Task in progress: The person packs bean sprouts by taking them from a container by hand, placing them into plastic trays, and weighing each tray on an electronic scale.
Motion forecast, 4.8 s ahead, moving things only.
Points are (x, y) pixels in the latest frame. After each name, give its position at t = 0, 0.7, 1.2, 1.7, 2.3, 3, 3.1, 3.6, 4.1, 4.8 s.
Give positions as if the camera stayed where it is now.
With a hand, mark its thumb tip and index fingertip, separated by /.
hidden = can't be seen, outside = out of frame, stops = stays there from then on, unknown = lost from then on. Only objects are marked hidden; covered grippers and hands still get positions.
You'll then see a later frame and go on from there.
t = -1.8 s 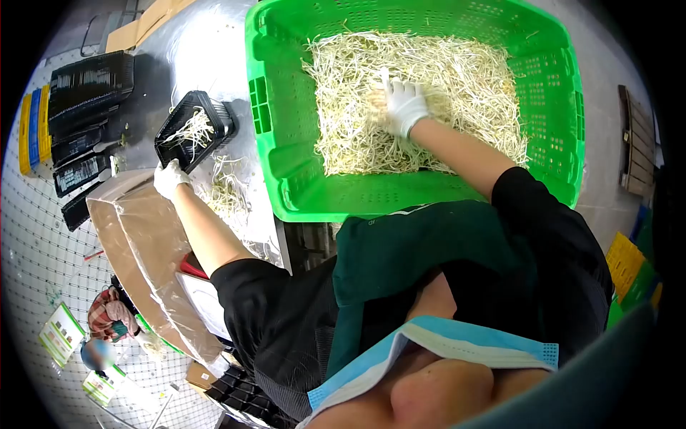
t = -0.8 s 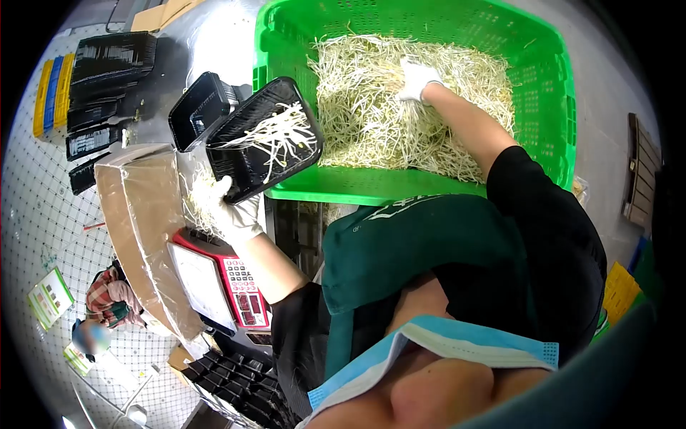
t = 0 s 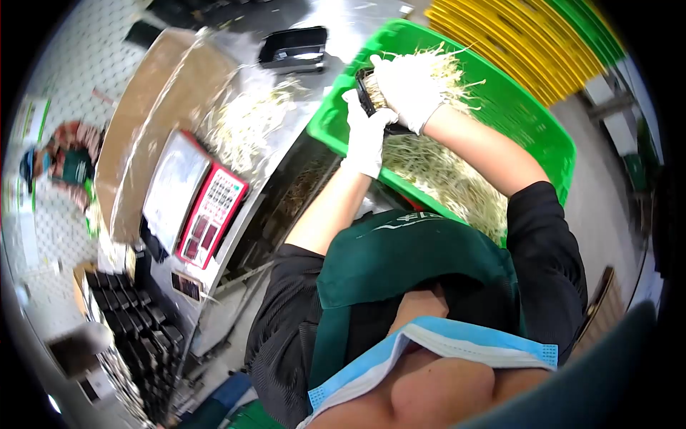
black plastic tray: (388, 102) (188, 189) (179, 181) stops
bunch of bean sprouts: (423, 82) (162, 178) (154, 177) (160, 172) (139, 203) (160, 176) (162, 174) (157, 184) (157, 178) (155, 186)
left hand: (391, 112)/(372, 91) (149, 206)/(135, 204) (155, 177)/(151, 166) (167, 178)/(153, 169) (146, 210)/(125, 202) (162, 182)/(149, 178) (165, 182)/(150, 177) (118, 224)/(119, 216) (167, 178)/(158, 168) (134, 217)/(121, 214)
right hand: (383, 90)/(376, 59) (154, 211)/(152, 197) (180, 163)/(166, 162) (170, 154)/(175, 150) (321, 25)/(308, 16) (179, 162)/(158, 158) (175, 152)/(159, 157) (316, 27)/(310, 20) (162, 172)/(154, 171) (280, 39)/(272, 32)

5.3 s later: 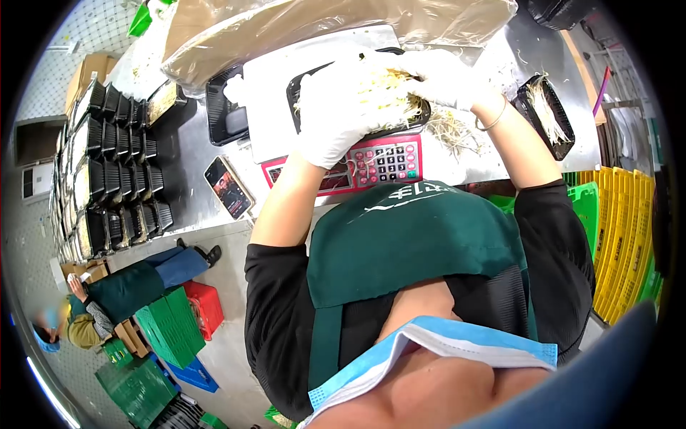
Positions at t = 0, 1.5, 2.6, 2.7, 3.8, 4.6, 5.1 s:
black plastic tray: (359, 97) (359, 97) (361, 75) (355, 81) (362, 101) (355, 102) (341, 116)
bunch of bean sprouts: (377, 93) (368, 99) (364, 71) (356, 80) (361, 100) (355, 102) (340, 117)
clear plastic lid: hidden hidden hidden outside (362, 99) (353, 100) (339, 115)
left hand: (400, 108)/(391, 82) (373, 105)/(367, 85) (312, 79)/(275, 45) (218, 88)/(238, 53) (294, 77)/(274, 66) (300, 135)/(317, 137) (354, 141)/(366, 138)
right hand: (407, 89)/(385, 60) (381, 101)/(361, 71) outside outside (390, 53)/(381, 57) (426, 96)/(430, 87) (325, 83)/(337, 56)

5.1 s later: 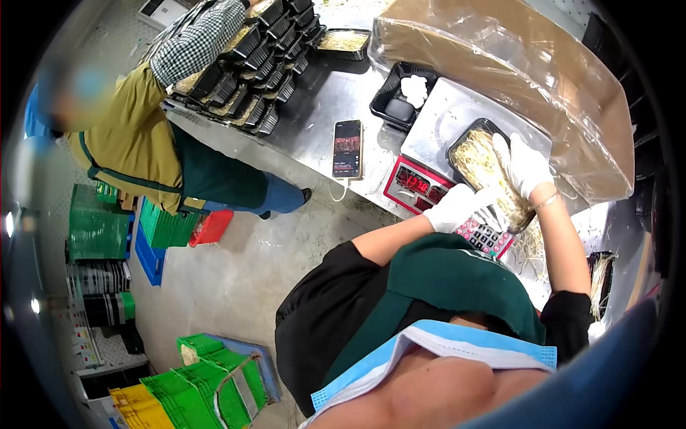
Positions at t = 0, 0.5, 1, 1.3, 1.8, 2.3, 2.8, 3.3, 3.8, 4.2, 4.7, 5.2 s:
black plastic tray: (491, 175) (328, 88) (331, 33) (335, 26) hidden hidden hidden hidden hidden hidden hidden hidden
bunch of bean sprouts: (490, 175) (328, 87) (331, 32) (334, 24) hidden hidden hidden hidden hidden hidden hidden hidden
clear plastic lid: (491, 173) (328, 86) (331, 31) (334, 24) hidden hidden hidden hidden hidden hidden hidden hidden
left hand: (489, 198)/(491, 203) (323, 93)/(330, 100) (331, 35)/(338, 42) (349, 56)/(337, 50) (526, 319)/(529, 310) (523, 383)/(534, 374) (509, 386)/(520, 378) (518, 384)/(529, 371) (525, 378)/(534, 364) (520, 379)/(533, 366) (470, 380)/(482, 400) (512, 376)/(523, 372)
right hand: (498, 145)/(513, 134) (556, 230)/(570, 208) (553, 252)/(571, 233) (550, 252)/(567, 234) (513, 378)/(525, 366) (493, 409)/(497, 409) (455, 383)/(467, 394) (453, 381)/(468, 390) (448, 393)/(465, 392) (472, 391)/(490, 387) (445, 405)/(470, 405) (491, 407)/(499, 403)

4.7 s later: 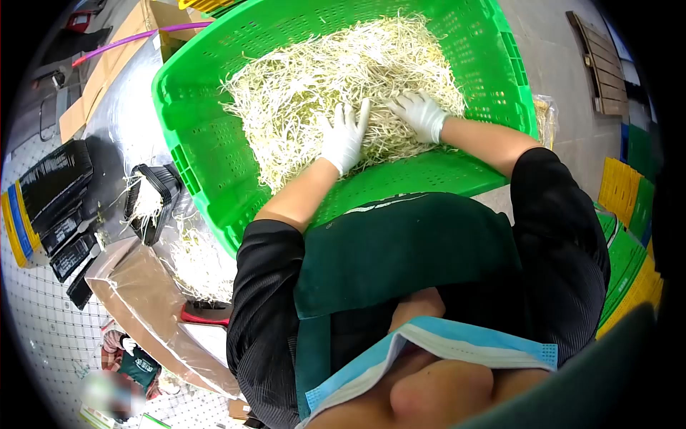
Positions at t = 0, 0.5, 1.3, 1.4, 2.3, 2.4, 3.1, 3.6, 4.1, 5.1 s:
bunch of bean sprouts: hidden hidden hidden hidden hidden hidden (334, 98) (321, 97) (329, 139) (315, 105)
left hand: (360, 148)/(364, 101) (291, 132)/(279, 101) (290, 127)/(269, 91) (302, 137)/(275, 93) (317, 140)/(336, 116) (315, 136)/(330, 112) (332, 103)/(302, 73) (315, 98)/(295, 76) (300, 140)/(305, 113) (131, 229)/(124, 236)
right hand: (416, 138)/(388, 98) (359, 66)/(348, 48) (367, 81)/(352, 47) (363, 100)/(350, 57) (317, 71)/(311, 59) (314, 83)/(312, 68) (346, 115)/(323, 78) (331, 108)/(306, 85) (337, 75)/(316, 55) (320, 118)/(319, 61)

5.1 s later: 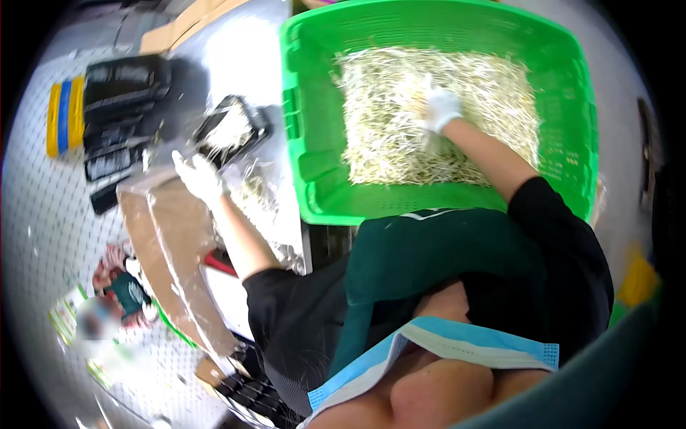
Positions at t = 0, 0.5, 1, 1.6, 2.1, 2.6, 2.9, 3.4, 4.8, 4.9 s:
black plastic tray: (228, 131) (224, 128) (215, 152) (440, 116) (256, 249) (237, 303) stops
bunch of bean sprouts: (418, 107) (439, 112) (432, 115) (484, 78) (249, 256) (225, 313) (224, 323) (226, 308) stops
left hand: (205, 149)/(191, 154) (202, 155)/(197, 159) (202, 190)/(195, 172) (438, 121)/(396, 86) (266, 285)/(235, 273) (238, 320)/(231, 321) (224, 324)/(211, 335) (229, 320)/(214, 314) (232, 311)/(209, 319) (234, 310)/(210, 314)
right hand: (419, 120)/(433, 73) (429, 113)/(436, 73) (428, 118)/(434, 76) (449, 98)/(443, 83) (263, 286)/(234, 267) (242, 333)/(225, 324) (237, 341)/(230, 337) (228, 292)/(205, 297) (246, 143)/(228, 139) (241, 149)/(226, 144)

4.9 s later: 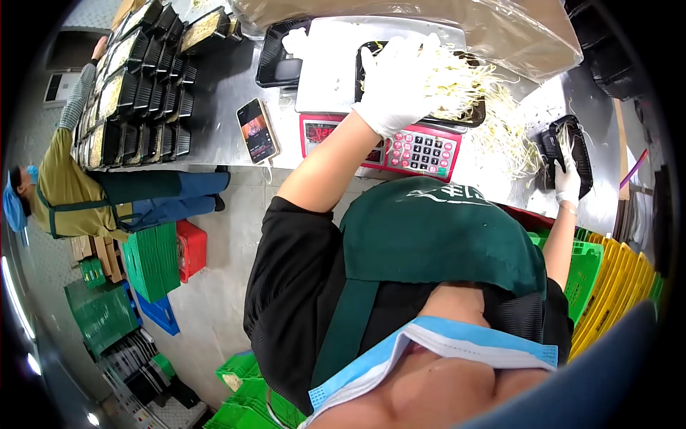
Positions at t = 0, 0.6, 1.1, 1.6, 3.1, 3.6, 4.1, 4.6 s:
black plastic tray: (420, 85) (420, 85) (420, 85) (420, 85) (388, 100) (423, 59) (440, 50) (438, 70)
bunch of bean sprouts: (439, 83) (433, 80) (436, 81) (450, 78) (411, 93) (443, 54) (454, 49) (436, 69)
clear plastic lid: hidden hidden hidden hidden hidden outside (526, 4) (500, 54)
left hand: (445, 104)/(440, 50) (365, 40)/(372, 21) (422, 83)/(417, 49) (445, 95)/(435, 65) (405, 127)/(391, 71) (440, 97)/(422, 32) (449, 110)/(427, 26) (355, 37)/outside
right hand: (556, 161)/(564, 149) (553, 137)/(557, 119) (482, 92)/(473, 45) (573, 114)/(567, 101) (445, 70)/(437, 58) outside outside (516, 80)/(515, 40)

